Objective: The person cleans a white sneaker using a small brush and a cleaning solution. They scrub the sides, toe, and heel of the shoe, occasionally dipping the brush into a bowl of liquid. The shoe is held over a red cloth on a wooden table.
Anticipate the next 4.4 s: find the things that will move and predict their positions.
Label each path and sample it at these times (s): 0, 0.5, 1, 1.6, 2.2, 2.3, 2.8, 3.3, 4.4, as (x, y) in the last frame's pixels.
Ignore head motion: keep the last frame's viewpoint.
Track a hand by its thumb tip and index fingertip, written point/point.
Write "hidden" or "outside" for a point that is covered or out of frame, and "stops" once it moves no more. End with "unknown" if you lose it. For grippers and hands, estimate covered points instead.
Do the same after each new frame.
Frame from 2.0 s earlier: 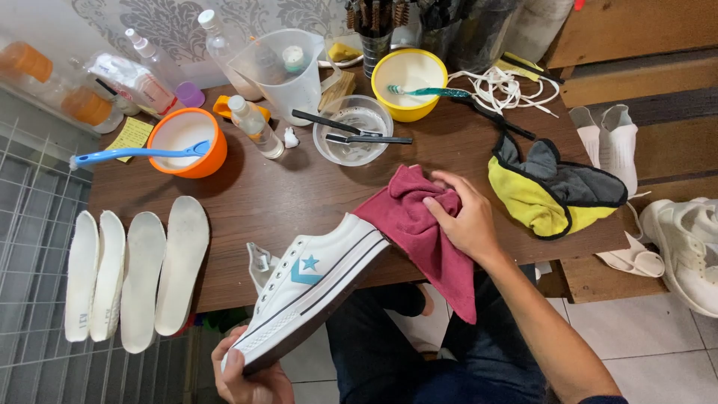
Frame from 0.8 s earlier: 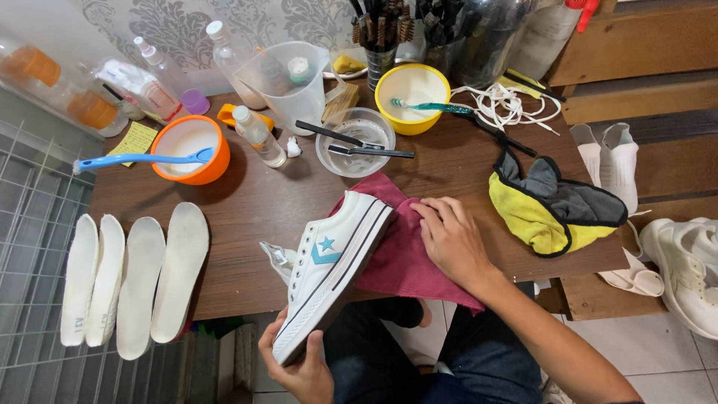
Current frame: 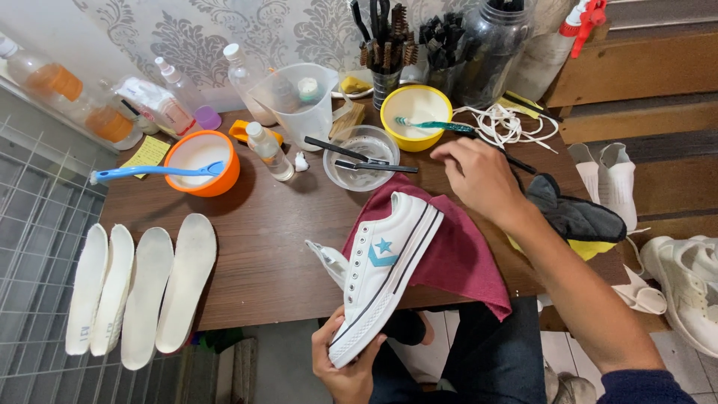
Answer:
white sneaker with blue star logo: (383, 269) (384, 261) (387, 259) (398, 250) (400, 243) (403, 244) (415, 247) (407, 244) (403, 245)
small black scrubbing brush: (377, 166) (364, 160) (377, 144) (388, 157) (438, 135) (478, 152) (443, 281) (440, 269) (441, 241)
left hand: (382, 337)/(344, 317) (380, 324)/(345, 301) (389, 319)/(360, 296) (405, 314)/(386, 293) (406, 307)/(387, 288) (409, 307)/(385, 289) (421, 318)/(404, 298) (418, 316)/(396, 297) (420, 314)/(395, 293)
right hand: (448, 160)/(434, 156) (382, 162)/(369, 152) (392, 148)/(383, 138) (399, 160)/(387, 152) (451, 149)/(433, 143) (493, 143)/(475, 171) (441, 252)/(453, 264) (434, 243)/(444, 253) (430, 222)/(442, 233)

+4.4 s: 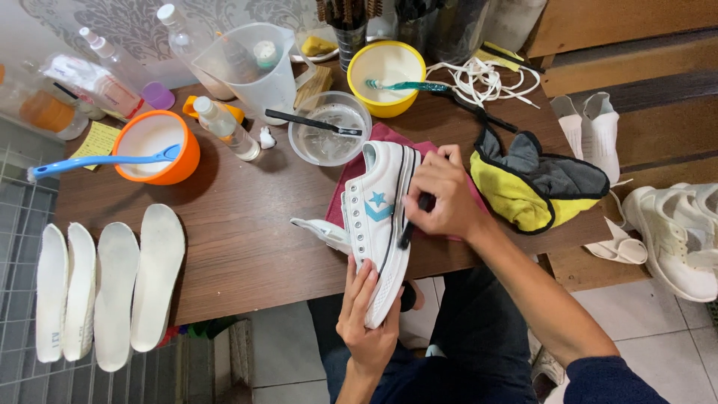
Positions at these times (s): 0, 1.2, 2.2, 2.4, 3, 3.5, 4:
small black scrubbing brush: (416, 215) (424, 215) (412, 263) (429, 221) (428, 221) (428, 227) (420, 251)
left hand: (400, 291)/(372, 274) (404, 291)/(376, 276) (381, 303)/(376, 277) (409, 292)/(378, 276) (405, 288)/(376, 275) (403, 289)/(372, 275) (400, 294)/(372, 276)
right hand: (404, 196)/(418, 206) (417, 198)/(425, 206) (404, 250)/(411, 256) (419, 206)/(427, 220) (420, 200)/(431, 214) (416, 213)/(424, 226) (405, 241)/(415, 248)

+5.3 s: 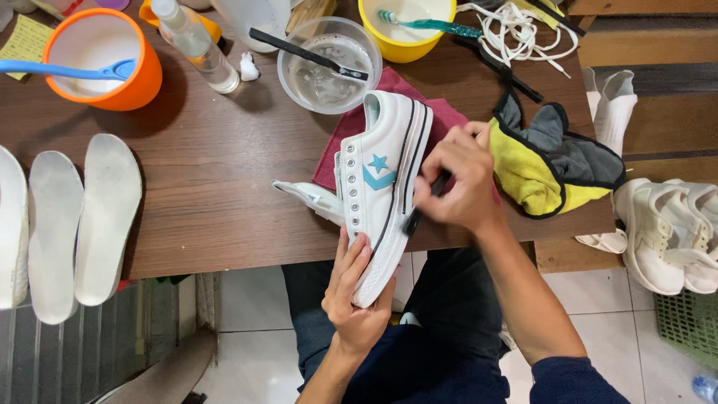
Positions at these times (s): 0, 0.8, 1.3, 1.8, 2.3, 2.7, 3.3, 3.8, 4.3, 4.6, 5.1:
small black scrubbing brush: (434, 191) (418, 234) (435, 204) (442, 194) (423, 244) (445, 189) (445, 185) (416, 241) (431, 224) (420, 234) (441, 190)
right hand: (423, 178)/(433, 184) (401, 223)/(417, 227) (423, 189)/(435, 199) (428, 183)/(436, 191) (407, 219)/(425, 229) (431, 178)/(440, 187) (428, 170)/(442, 181) (397, 224)/(415, 237) (415, 204)/(427, 218) (402, 216)/(418, 230) (425, 177)/(438, 186)

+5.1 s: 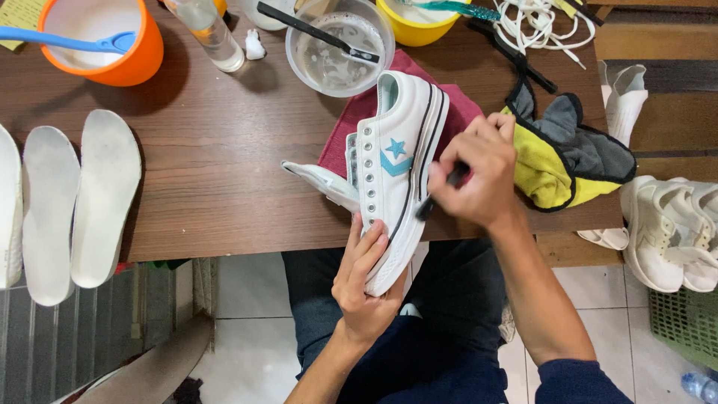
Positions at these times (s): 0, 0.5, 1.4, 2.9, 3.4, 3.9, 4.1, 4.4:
small black scrubbing brush: (452, 178) (449, 190) (453, 177) (460, 195) (430, 245) (459, 201) (436, 243) (448, 232)
right hand: (436, 164)/(449, 174) (434, 176)/(440, 189) (435, 159)/(449, 175) (436, 177)/(464, 191) (402, 232)/(430, 240) (449, 183)/(454, 197) (439, 211)/(443, 224) (434, 212)/(442, 230)

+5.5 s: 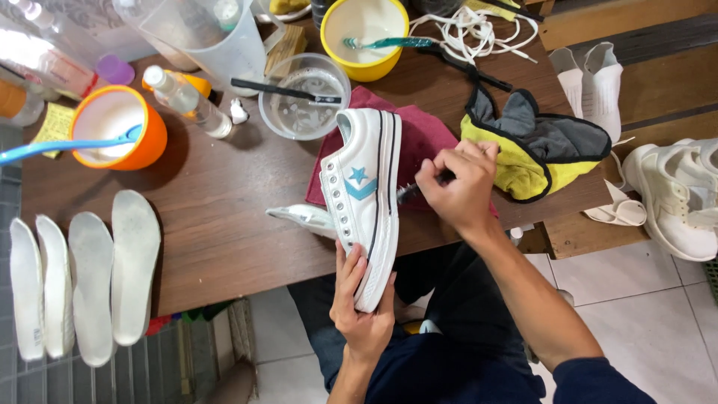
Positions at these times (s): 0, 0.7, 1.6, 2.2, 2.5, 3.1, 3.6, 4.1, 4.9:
white sneaker with blue star logo: (360, 200) (359, 200) (376, 196) (374, 197) (373, 198) (372, 199) (378, 196) (380, 194) (389, 198)
small black scrubbing brush: (439, 178) (426, 203) (459, 222) (457, 218) (455, 216) (451, 222) (455, 211) (432, 274) (463, 222)
left hand: (393, 277)/(364, 264) (391, 275)/(361, 256) (415, 272)/(385, 250) (416, 272)/(384, 250) (417, 271)/(385, 250) (413, 274)/(382, 250) (416, 277)/(389, 249) (412, 279)/(399, 245) (426, 276)/(411, 248)
right hand: (428, 160)/(435, 179) (410, 183)/(424, 204) (450, 193)/(464, 222) (441, 194)/(458, 217) (439, 195)/(452, 213) (429, 206)/(449, 223) (436, 194)/(449, 213) (410, 257)/(433, 270) (451, 201)/(463, 219)

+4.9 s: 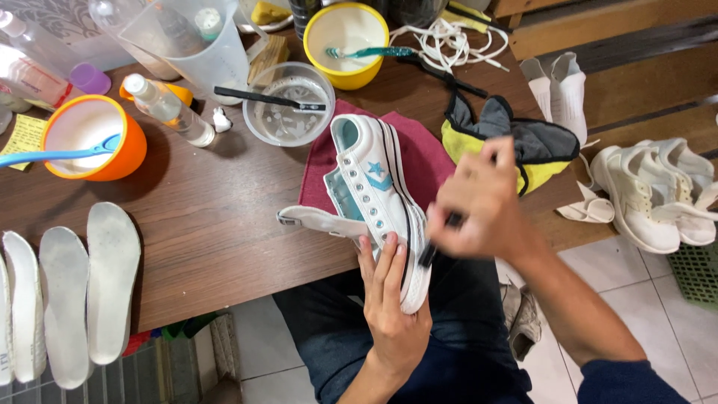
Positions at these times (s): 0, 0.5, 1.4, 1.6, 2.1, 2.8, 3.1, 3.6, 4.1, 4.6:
white sneaker with blue star logo: (378, 201) (372, 205) (366, 218) (367, 217) (368, 216) (376, 211) (374, 210) (381, 207) (377, 207) (374, 205)
small black scrubbing brush: (451, 221) (439, 231) (303, 100) (303, 101) (348, 33) (429, 279) (434, 269) (459, 227) (452, 256) (443, 265)
left hand: (416, 276)/(401, 249) (411, 280)/(393, 256) (408, 292)/(367, 269) (408, 291)/(369, 268) (407, 287)/(373, 267) (407, 289)/(385, 263) (402, 287)/(385, 261) (421, 277)/(398, 252) (405, 296)/(394, 252) (421, 281)/(389, 248)
right hand: (439, 201)/(451, 218) (431, 217)/(435, 231) (314, 96)/(311, 84) (304, 95)/(308, 86) (358, 39)/(348, 31) (412, 256)/(428, 260) (418, 255)/(434, 263) (444, 206)/(462, 226) (435, 236)/(450, 249) (430, 250)/(443, 260)

